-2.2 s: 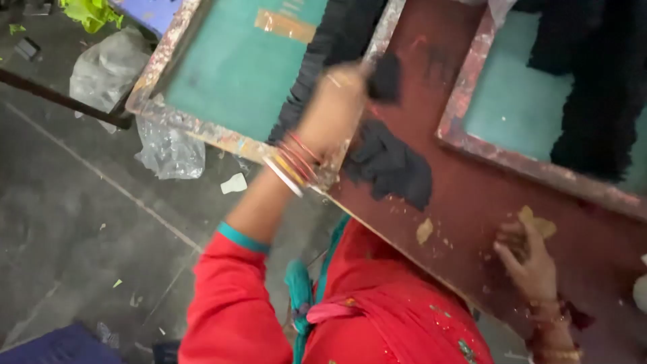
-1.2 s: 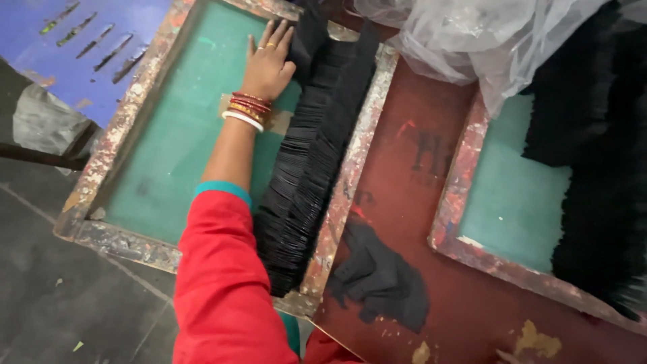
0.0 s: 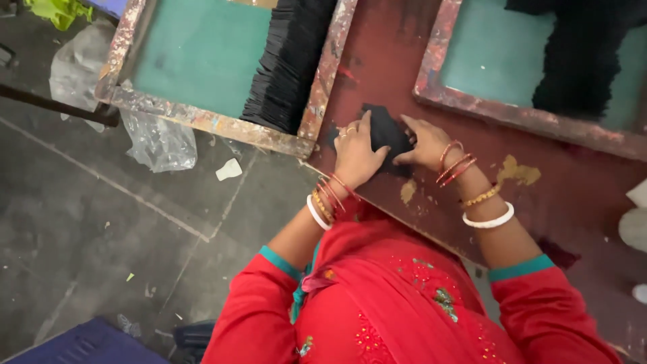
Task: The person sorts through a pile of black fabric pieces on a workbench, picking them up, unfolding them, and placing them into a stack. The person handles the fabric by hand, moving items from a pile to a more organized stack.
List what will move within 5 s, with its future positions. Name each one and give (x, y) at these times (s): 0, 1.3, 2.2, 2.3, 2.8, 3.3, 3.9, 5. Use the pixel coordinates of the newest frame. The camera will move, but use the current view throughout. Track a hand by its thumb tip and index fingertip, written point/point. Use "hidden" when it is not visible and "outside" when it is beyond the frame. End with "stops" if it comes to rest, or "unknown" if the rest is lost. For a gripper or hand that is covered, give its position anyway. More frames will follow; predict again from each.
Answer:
bunch of black fabric pieces: (385, 136) (424, 137) (422, 144) (421, 145) (322, 36) outside outside outside
left hand: (387, 151)/(364, 111) (403, 160)/(407, 123) (410, 162)/(408, 117) (409, 164)/(408, 121) (268, 4)/outside outside outside outside
right hand: (396, 163)/(404, 115) (420, 167)/(440, 109) (423, 159)/(438, 112) (423, 160)/(435, 113) (451, 174)/(456, 146) (446, 201)/(445, 186) (442, 212)/(437, 204) (431, 173)/(429, 159)

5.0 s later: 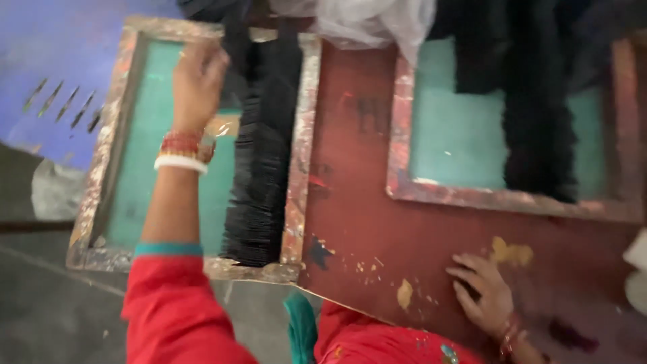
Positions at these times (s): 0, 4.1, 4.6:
pile of black fabric pieces: hidden (449, 26) (427, 52)
left hand: (222, 61)/(216, 44) outside (406, 84)/(413, 59)
right hand: (459, 284)/(454, 269) (453, 287)/(448, 282) (450, 284)/(445, 276)

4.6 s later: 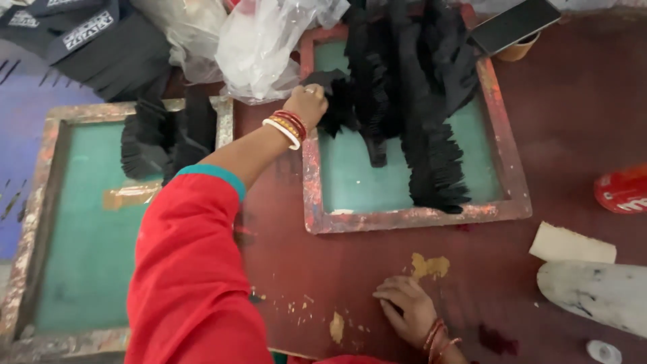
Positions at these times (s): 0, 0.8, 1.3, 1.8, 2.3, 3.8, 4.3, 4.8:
pile of black fabric pieces: (330, 93) (339, 98) (317, 90) (320, 78) (319, 77) (374, 231) (401, 296) (410, 283)
left hand: (319, 123)/(320, 101) (328, 77)/(316, 66) (335, 70)/(322, 52) (337, 55)/(320, 48) (332, 55)/(318, 49) (375, 255)/(381, 206) (392, 323)/(375, 244) (403, 309)/(387, 252)
right hand: (384, 301)/(378, 293) (387, 298)/(380, 291) (390, 294)/(384, 287) (392, 293)/(385, 286) (393, 291)/(387, 284) (408, 283)/(417, 258) (411, 312)/(425, 260) (405, 304)/(424, 248)

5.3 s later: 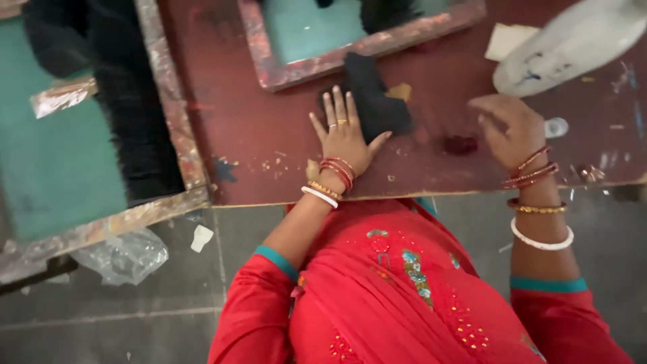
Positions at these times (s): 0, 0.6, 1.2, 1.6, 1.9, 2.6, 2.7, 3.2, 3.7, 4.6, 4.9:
white plastic bottle: (566, 49) (589, 45) (550, 51) outside (510, 99) stops
small dark red rag: (460, 145) outside (561, 141) outside outside (465, 157) (446, 171) (443, 175) (440, 178) (429, 175) (426, 174)
black fabric cutout: hidden hidden hidden hidden hidden (413, 167) (413, 168) (408, 167) (297, 156) (293, 152) (293, 152)
left hand: (388, 134)/(344, 92) (561, 103)/(565, 8) (593, 109)/(622, 93) (587, 92)/(630, 23) (493, 61)/(504, 19) (391, 187)/(395, 170) (391, 186)/(391, 165) (391, 185)/(391, 167) (312, 174)/(294, 157) (383, 184)/(380, 164) (369, 180)/(360, 161)
right hand: (479, 123)/(470, 107) outside (592, 144)/(597, 132) outside outside (466, 161)/(468, 150) (446, 176)/(446, 161) (421, 190)/(408, 182) (441, 185)/(434, 176) (401, 174)/(389, 166) (427, 187)/(417, 179)

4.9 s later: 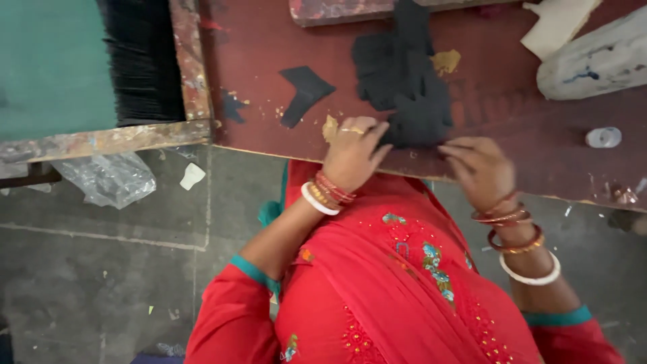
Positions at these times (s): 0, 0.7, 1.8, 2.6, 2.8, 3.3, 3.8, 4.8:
small dark red rag: (445, 151) hidden hidden (466, 140) (456, 136) (431, 128) (460, 136) hidden
black fabric cutout: (414, 125) (294, 84) hidden hidden hidden hidden hidden hidden
black fabric cutout: hidden (416, 120) (298, 79) stops
black fabric cutout: hidden hidden (423, 110) (293, 78) (256, 56) stops
black fabric cutout: hidden hidden hidden (433, 112) (426, 105) (429, 101) (305, 78) (278, 56)
left hand: (385, 146)/(380, 122) (411, 145)/(409, 127) (409, 146)/(405, 123) (337, 123)/(313, 88) (398, 131)/(394, 101) (411, 123)/(409, 108) (335, 93)/(322, 75) (404, 134)/(403, 113)
right hand: (448, 163)/(439, 152) (430, 137)/(424, 128) (434, 139)/(429, 125) (470, 144)/(467, 131) (449, 125)/(445, 114) (442, 132)/(434, 123) (458, 136)/(456, 125) (445, 151)/(434, 138)

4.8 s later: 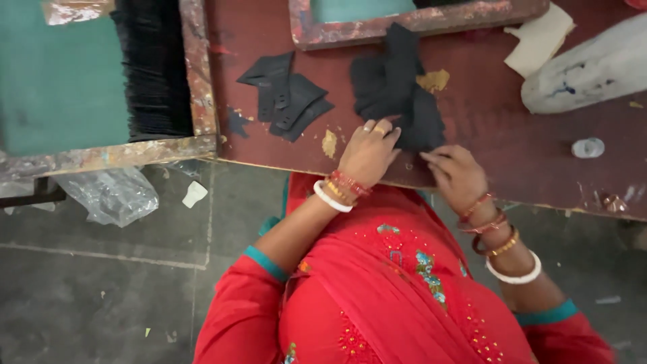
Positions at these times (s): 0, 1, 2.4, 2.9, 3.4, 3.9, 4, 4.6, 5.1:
small dark red rag: hidden hidden hidden (440, 148) (435, 140) (443, 147) (445, 149) (455, 158) hidden
black fabric cutout: (422, 127) (297, 104) (297, 104) (297, 104) hidden hidden hidden hidden hidden
black fabric cutout: hidden (420, 125) (324, 103) (324, 103) hidden hidden hidden hidden hidden
black fabric cutout: hidden hidden (407, 109) (423, 121) (308, 99) (308, 99) (308, 99) hidden hidden
black fabric cutout: hidden hidden hidden hidden (403, 108) (412, 137) (411, 138) (325, 103) (307, 96)
left hand: (395, 151)/(394, 131) (390, 148)/(384, 129) (401, 136)/(395, 124) (393, 135)/(391, 125) (381, 137)/(377, 115) (395, 151)/(397, 139) (393, 152)/(396, 139) (342, 142)/(330, 120) (402, 153)/(396, 143)
right hand: (434, 167)/(423, 155) (436, 160)/(430, 151) (424, 117)/(417, 109) (439, 152)/(432, 143) (427, 138)/(423, 128) (420, 130)/(414, 122) (424, 139)/(417, 131) (453, 161)/(449, 149) (422, 146)/(418, 139)

